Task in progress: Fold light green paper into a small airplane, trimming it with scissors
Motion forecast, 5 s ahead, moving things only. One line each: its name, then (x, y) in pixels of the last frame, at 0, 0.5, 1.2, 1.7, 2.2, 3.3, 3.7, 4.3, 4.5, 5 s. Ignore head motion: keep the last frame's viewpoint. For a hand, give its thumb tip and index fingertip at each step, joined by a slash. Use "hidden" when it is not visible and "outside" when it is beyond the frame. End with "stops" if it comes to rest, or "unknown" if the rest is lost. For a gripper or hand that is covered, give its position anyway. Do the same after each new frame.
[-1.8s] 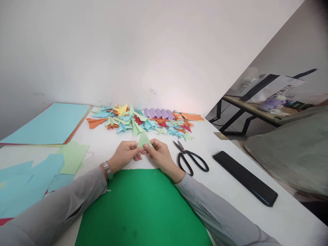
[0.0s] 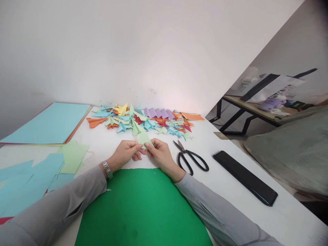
left hand: (145, 145)/(145, 152) (145, 144)/(144, 153) (145, 147)/(141, 157) (144, 145)/(142, 154) (145, 147)/(142, 155) (143, 146)/(140, 154) (143, 146)/(140, 153) (145, 149)/(142, 155) (145, 152)/(142, 158) (143, 146)/(139, 154)
right hand: (145, 143)/(147, 148) (144, 144)/(146, 149) (143, 145)/(146, 149) (142, 144)/(145, 154) (142, 145)/(146, 155) (144, 144)/(147, 154) (150, 138)/(150, 157) (142, 147)/(144, 155) (142, 150)/(145, 156) (144, 146)/(153, 158)

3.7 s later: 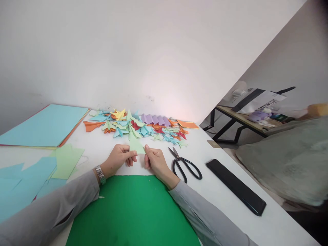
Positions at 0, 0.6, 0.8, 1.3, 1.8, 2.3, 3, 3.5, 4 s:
light green folded paper: (136, 146) (135, 147) (135, 149) (138, 145) (140, 149) (139, 146) (138, 145) (139, 147) (141, 153)
left hand: (139, 152)/(136, 158) (141, 155)/(138, 161) (140, 158)/(137, 164) (139, 152)/(135, 160) (141, 154)/(135, 162) (139, 150)/(135, 159) (139, 149)/(134, 159) (140, 152)/(136, 161) (143, 163)/(141, 167)
right hand: (146, 144)/(145, 163) (138, 153)/(140, 161) (138, 156)/(141, 162) (140, 152)/(148, 164) (137, 155)/(141, 162) (137, 153)/(142, 162) (140, 150)/(143, 163) (147, 144)/(150, 161) (138, 157)/(143, 168)

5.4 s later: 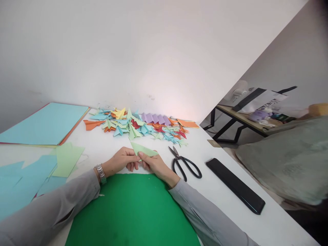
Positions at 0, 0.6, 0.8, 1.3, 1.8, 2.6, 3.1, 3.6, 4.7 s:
light green folded paper: (142, 150) (142, 150) (142, 150) (141, 150) (139, 153) (139, 155) (139, 156) (141, 157) (137, 146)
left hand: (142, 158)/(138, 166) (142, 152)/(137, 157) (141, 149)/(131, 159) (133, 140)/(128, 153) (144, 159)/(137, 158) (139, 146)/(133, 159) (141, 154)/(139, 157) (142, 156)/(139, 159) (142, 152)/(138, 155)
right hand: (138, 153)/(146, 168) (135, 157)/(139, 167) (136, 158)/(142, 168) (135, 159)/(145, 170) (133, 161)/(142, 170) (131, 163)/(142, 173) (131, 164)/(141, 172) (132, 164)/(135, 170) (143, 145)/(142, 160)

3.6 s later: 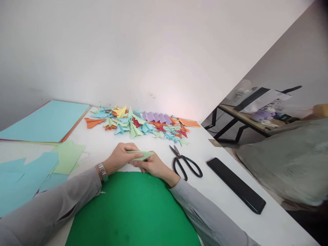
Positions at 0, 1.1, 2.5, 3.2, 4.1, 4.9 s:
light green folded paper: (141, 155) (138, 145) (139, 146) (141, 148) (141, 163) (140, 149)
left hand: (143, 154)/(140, 157) (143, 151)/(139, 153) (143, 152)/(137, 156) (143, 152)/(134, 158) (145, 158)/(131, 163) (138, 143)/(136, 149)
right hand: (133, 162)/(136, 168) (144, 144)/(143, 159) (139, 151)/(143, 160) (148, 143)/(147, 157) (143, 146)/(147, 155) (144, 146)/(145, 154)

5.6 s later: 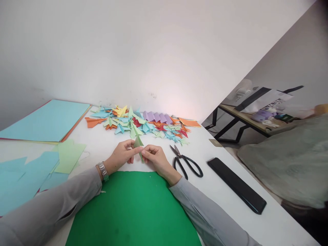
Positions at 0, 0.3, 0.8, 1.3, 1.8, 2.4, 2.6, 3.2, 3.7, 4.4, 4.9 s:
light green folded paper: (138, 146) (139, 146) (140, 147) (141, 151) (144, 149) (146, 148) (147, 151) (147, 151) (147, 150) (142, 149) (142, 151)
left hand: (143, 147)/(139, 150) (142, 146)/(139, 151) (143, 147)/(138, 151) (141, 150)/(143, 150) (141, 153)/(142, 145) (145, 157)/(141, 143) (145, 161)/(144, 144) (145, 161)/(143, 144) (144, 159)/(142, 143) (141, 153)/(141, 142) (139, 151)/(141, 144)
right hand: (140, 151)/(143, 156) (141, 150)/(144, 157) (141, 150)/(143, 159) (144, 146)/(145, 156) (143, 150)/(147, 142) (145, 149)/(145, 146) (145, 152)/(145, 145) (146, 152)/(144, 150) (145, 151)/(144, 152) (143, 148)/(143, 144) (147, 147)/(145, 146)

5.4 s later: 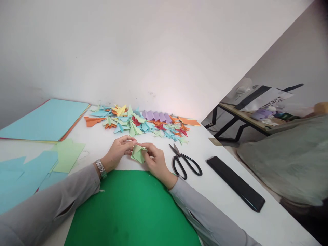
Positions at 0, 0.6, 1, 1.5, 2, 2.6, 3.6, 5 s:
left hand: (138, 141)/(136, 142) (140, 146)/(137, 141) (140, 145)/(139, 142) (140, 146)/(138, 145) (137, 141)/(136, 150) (142, 155)/(140, 157) (143, 154)/(136, 154) (140, 147)/(139, 148)

